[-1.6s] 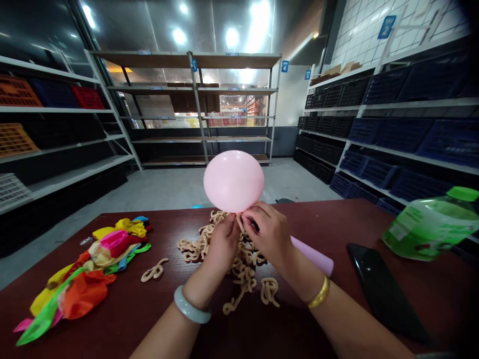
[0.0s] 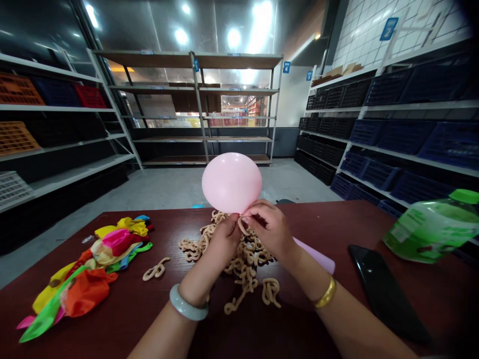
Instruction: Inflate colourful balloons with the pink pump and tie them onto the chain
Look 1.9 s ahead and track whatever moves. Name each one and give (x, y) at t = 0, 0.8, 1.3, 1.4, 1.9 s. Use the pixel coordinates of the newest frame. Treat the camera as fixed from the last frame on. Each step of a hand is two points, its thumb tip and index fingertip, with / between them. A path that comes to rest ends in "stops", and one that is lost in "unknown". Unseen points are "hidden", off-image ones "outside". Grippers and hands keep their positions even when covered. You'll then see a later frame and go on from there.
left hand: (247, 221)/(245, 230) (246, 218)/(251, 217) (246, 216)/(252, 217) (244, 216)/(249, 217) (248, 217)/(245, 228)

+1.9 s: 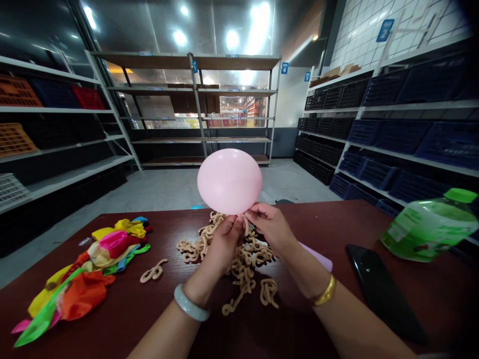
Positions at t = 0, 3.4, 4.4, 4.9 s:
orange balloon: (84, 294) (122, 232) (250, 207) (220, 215)
left hand: (245, 217)/(243, 228) (211, 207)/(221, 203) (247, 234)/(249, 229) (225, 211)/(227, 209)
right hand: (245, 213)/(246, 215) (144, 195)/(159, 206) (246, 191)/(246, 190) unknown

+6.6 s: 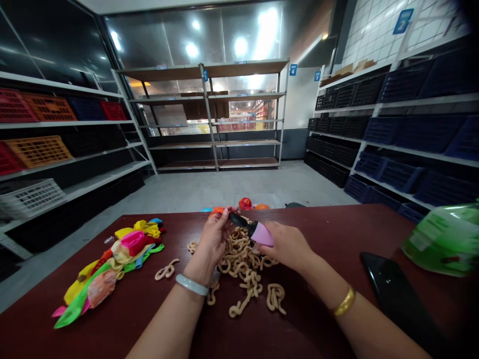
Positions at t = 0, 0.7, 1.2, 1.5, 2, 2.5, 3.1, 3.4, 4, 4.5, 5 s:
orange balloon: (218, 211) (216, 213) (213, 211) (213, 211) (191, 214) (165, 211) (188, 199) (163, 192) (176, 197) (161, 206) (181, 203)
pink hand pump: (263, 235) (261, 239) (260, 241) (258, 247) (248, 237) (264, 237) (257, 239) (265, 241) (251, 243) (261, 242) (256, 239)
left hand: (229, 210)/(229, 208) (231, 209)/(233, 211) (224, 207)/(230, 213) (227, 208)/(231, 212) (204, 202)/(206, 209) (183, 200)/(186, 207) (209, 205)/(210, 212) (190, 200)/(192, 201) (201, 204)/(203, 212) (194, 205)/(196, 211) (209, 208)/(210, 215)
right hand: (260, 245)/(263, 231) (255, 250)/(255, 233) (252, 253)/(251, 234) (249, 257)/(246, 244) (249, 255)/(249, 229) (269, 253)/(264, 237) (261, 256)/(256, 234) (270, 257)/(259, 238) (255, 265)/(251, 238) (265, 257)/(265, 242) (255, 251)/(263, 238)

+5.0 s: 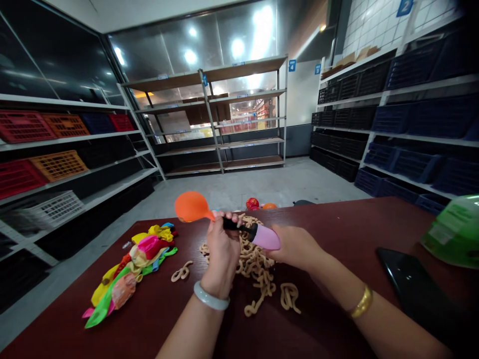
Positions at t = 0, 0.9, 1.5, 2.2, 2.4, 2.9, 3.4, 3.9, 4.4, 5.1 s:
orange balloon: (192, 206) (196, 206) (211, 212) (170, 200) (168, 204) (197, 208) (196, 212) (193, 195) (156, 215) (172, 206)
pink hand pump: (266, 238) (268, 240) (273, 239) (274, 237) (278, 234) (270, 237) (270, 240) (274, 251) (274, 245) (270, 241)
left hand: (218, 210)/(220, 217) (227, 211)/(231, 217) (231, 211)/(238, 215) (204, 205)/(204, 212) (200, 205)/(202, 212) (228, 210)/(229, 217) (227, 212)/(230, 220) (232, 209)/(234, 216) (194, 206)/(194, 216) (209, 207)/(208, 216)
right hand: (266, 251)/(273, 238) (267, 254)/(269, 239) (271, 258)/(267, 246) (276, 251)/(279, 237) (281, 246)/(284, 234) (270, 247)/(277, 237) (270, 253)/(275, 242) (267, 265)/(262, 258) (275, 263)/(273, 251) (270, 254)/(273, 241)

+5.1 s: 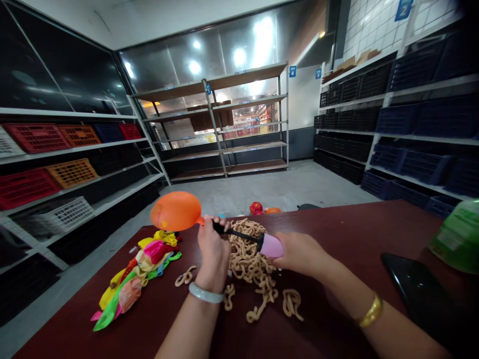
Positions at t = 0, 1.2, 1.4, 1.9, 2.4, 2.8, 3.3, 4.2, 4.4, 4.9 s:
orange balloon: (177, 211) (176, 204) (172, 211) (195, 204) (182, 210) (193, 205) (184, 206) (159, 211) (199, 208) (163, 209)
pink hand pump: (272, 246) (272, 259) (279, 252) (268, 252) (277, 255) (269, 253) (275, 257) (281, 248) (274, 251) (280, 250)
left hand: (211, 212)/(211, 221) (209, 210)/(212, 216) (199, 211)/(204, 221) (221, 212)/(225, 224) (213, 215)/(215, 225) (224, 214)/(226, 225) (214, 215)/(216, 225) (202, 212)/(204, 221) (232, 218)/(235, 228) (204, 211)/(205, 221)
right hand: (272, 259)/(275, 246) (270, 276)/(266, 267) (278, 271)/(275, 259) (266, 271)/(263, 259) (275, 274)/(272, 261) (269, 273)/(265, 262) (275, 275)/(268, 263) (278, 270)/(280, 255) (271, 271)/(270, 255) (281, 271)/(278, 257)

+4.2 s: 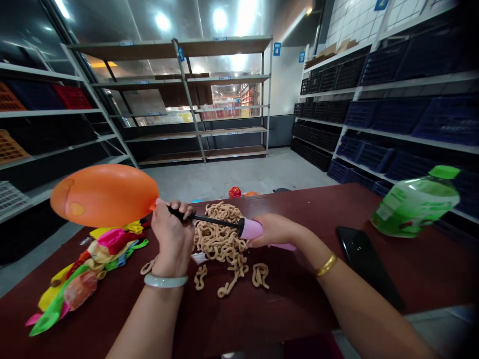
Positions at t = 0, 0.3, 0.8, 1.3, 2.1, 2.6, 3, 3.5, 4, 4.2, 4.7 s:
orange balloon: (106, 195) (160, 191) (111, 193) (163, 195) (139, 192) (133, 190) (125, 204) (131, 191) (139, 199) (170, 190) (111, 197)
left hand: (166, 196)/(169, 207) (201, 201)/(205, 212) (168, 195)/(171, 206) (206, 203)/(207, 213) (184, 200)/(190, 211) (182, 198)/(189, 209) (176, 200)/(183, 210) (188, 198)/(192, 208) (186, 200)/(192, 210) (208, 204)/(213, 213) (162, 196)/(172, 207)
right hand: (249, 249)/(252, 236) (242, 251)/(242, 237) (252, 250)/(250, 237) (244, 251)/(243, 236) (245, 251)/(246, 239) (242, 250)/(240, 238) (248, 250)/(250, 239) (243, 250)/(242, 237) (247, 250)/(247, 240) (244, 250)/(243, 240) (248, 251)/(248, 243)

